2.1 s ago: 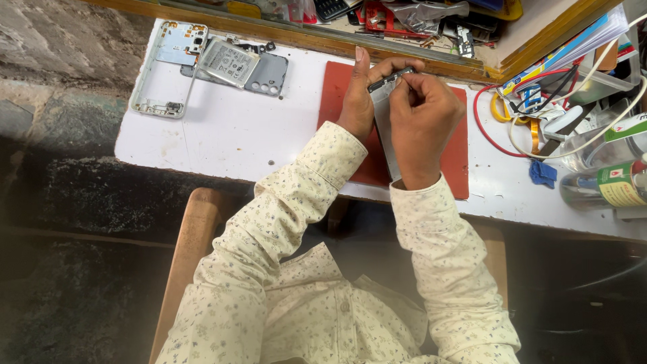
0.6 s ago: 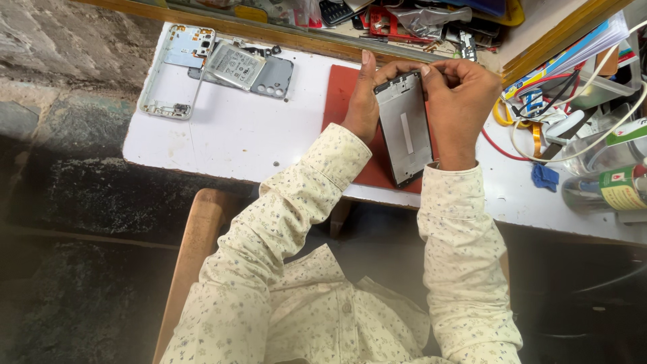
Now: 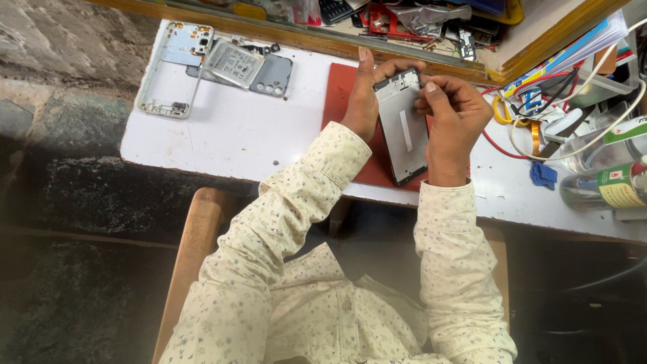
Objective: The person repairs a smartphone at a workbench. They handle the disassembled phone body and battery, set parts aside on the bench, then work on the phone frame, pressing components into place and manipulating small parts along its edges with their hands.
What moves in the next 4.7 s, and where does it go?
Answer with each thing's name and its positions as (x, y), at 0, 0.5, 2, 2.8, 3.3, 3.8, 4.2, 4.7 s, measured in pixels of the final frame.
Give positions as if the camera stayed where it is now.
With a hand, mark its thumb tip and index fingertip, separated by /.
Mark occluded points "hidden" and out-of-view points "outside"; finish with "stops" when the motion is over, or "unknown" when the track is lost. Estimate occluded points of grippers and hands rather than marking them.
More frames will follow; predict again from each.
right hand: (429, 82)/(429, 77) (428, 71)/(429, 69) (419, 67)/(421, 74) (427, 66)/(425, 72) (424, 80)/(428, 77) (422, 78)/(424, 81) (429, 72)/(430, 76) (403, 91)/(409, 85)

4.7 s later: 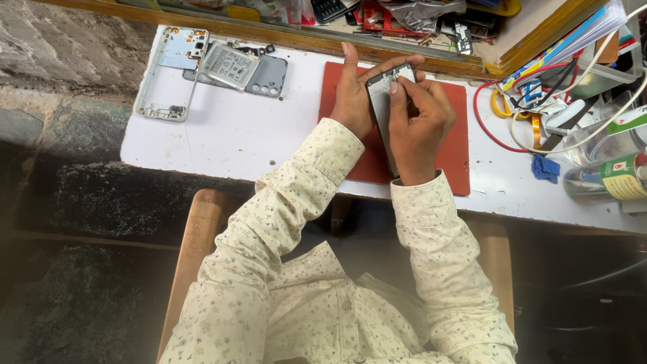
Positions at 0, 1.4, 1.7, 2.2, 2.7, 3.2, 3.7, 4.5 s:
right hand: (395, 86)/(400, 80) (381, 90)/(384, 87) (379, 92)/(381, 91) (381, 90)/(385, 88) (382, 88)/(385, 85) (388, 84)/(390, 82) (402, 77)/(403, 79) (413, 74)/(413, 76)

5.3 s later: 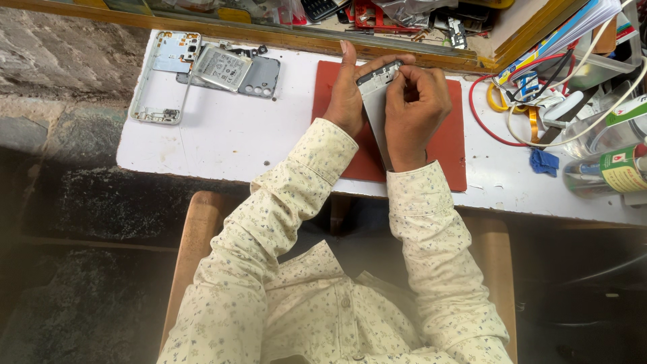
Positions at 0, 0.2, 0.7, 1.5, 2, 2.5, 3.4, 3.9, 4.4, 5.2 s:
phone display frame with grey metal back and black rim: (383, 116) (384, 116) (385, 117) (384, 116) (385, 115) (384, 115) (403, 109) (402, 112) stops
left hand: (340, 44)/(408, 62) (342, 44)/(409, 61) (343, 46)/(408, 62) (344, 45)/(409, 61) (344, 47)/(408, 61) (343, 46)/(406, 61) (382, 59)/(388, 48) (380, 59)/(374, 60) stops
right hand: (399, 73)/(400, 72) (403, 71)/(403, 71) (405, 69)/(405, 72) (406, 69)/(406, 73) (405, 68)/(406, 73) (402, 68)/(402, 71) (438, 92)/(440, 94) (430, 94)/(432, 95) stops

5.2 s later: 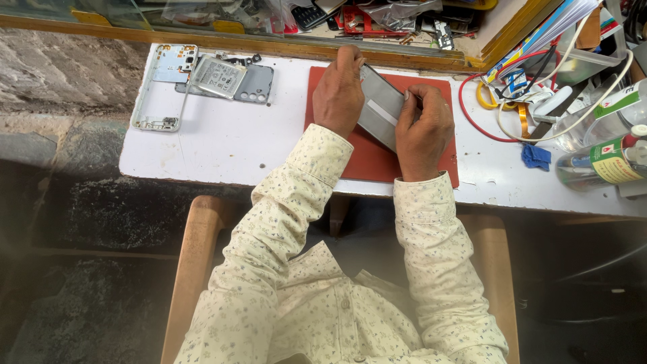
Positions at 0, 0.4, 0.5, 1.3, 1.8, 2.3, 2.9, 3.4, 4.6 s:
phone display frame with grey metal back and black rim: (385, 112) (385, 112) (385, 112) (385, 111) (397, 106) stops
left hand: (361, 59)/(355, 60) (359, 58)/(354, 58) (359, 57)/(353, 60) (331, 44)/(338, 61) (373, 71)/(381, 60) (368, 78)/(382, 61) stops
right hand: (409, 91)/(413, 92) (409, 92)/(412, 92) (409, 91)/(412, 92) (411, 89)/(413, 92) (420, 82)/(425, 84) (375, 68)/(378, 70) stops

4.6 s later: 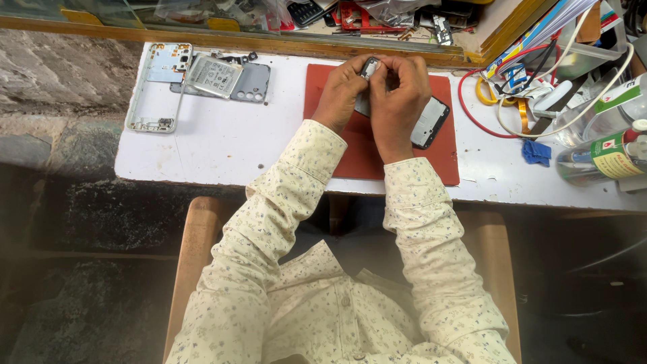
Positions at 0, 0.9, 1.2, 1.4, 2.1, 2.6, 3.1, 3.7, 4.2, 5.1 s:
phone display frame with grey metal back and black rim: (401, 105) (397, 104) (394, 107) (391, 107) (390, 109) (390, 109) (390, 110) (381, 125) (375, 124) (375, 125)
left hand: (367, 78)/(384, 61) (371, 74)/(376, 55) (366, 71)/(358, 69) (360, 72)/(355, 73) (365, 75)/(358, 77) (363, 71)/(355, 73) (350, 62)/(346, 62) (343, 118)/(343, 102) (336, 126)/(339, 103) (336, 124)/(344, 107)
right hand: (377, 63)/(380, 65) (420, 78)/(424, 80) (416, 84)/(420, 85) (415, 84)/(417, 84) (413, 88)/(416, 88) (413, 89)/(415, 90) (411, 86)/(415, 89) (391, 94)/(396, 94) (346, 118)/(346, 114) (338, 112)/(339, 109)

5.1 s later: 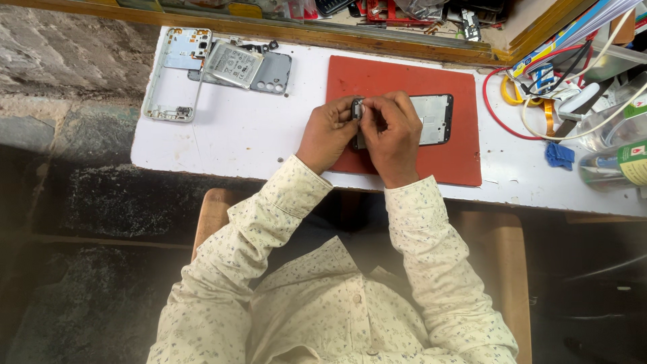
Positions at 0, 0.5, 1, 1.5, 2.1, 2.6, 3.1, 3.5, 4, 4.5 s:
right hand: (365, 107)/(367, 103) (364, 110)/(365, 106) (366, 105)/(367, 103) (365, 105)/(366, 103) (365, 105)/(366, 102) (366, 105)/(367, 103) (379, 104)/(379, 104) (365, 106)/(367, 107) (373, 106)/(375, 107) (379, 108)/(380, 109)

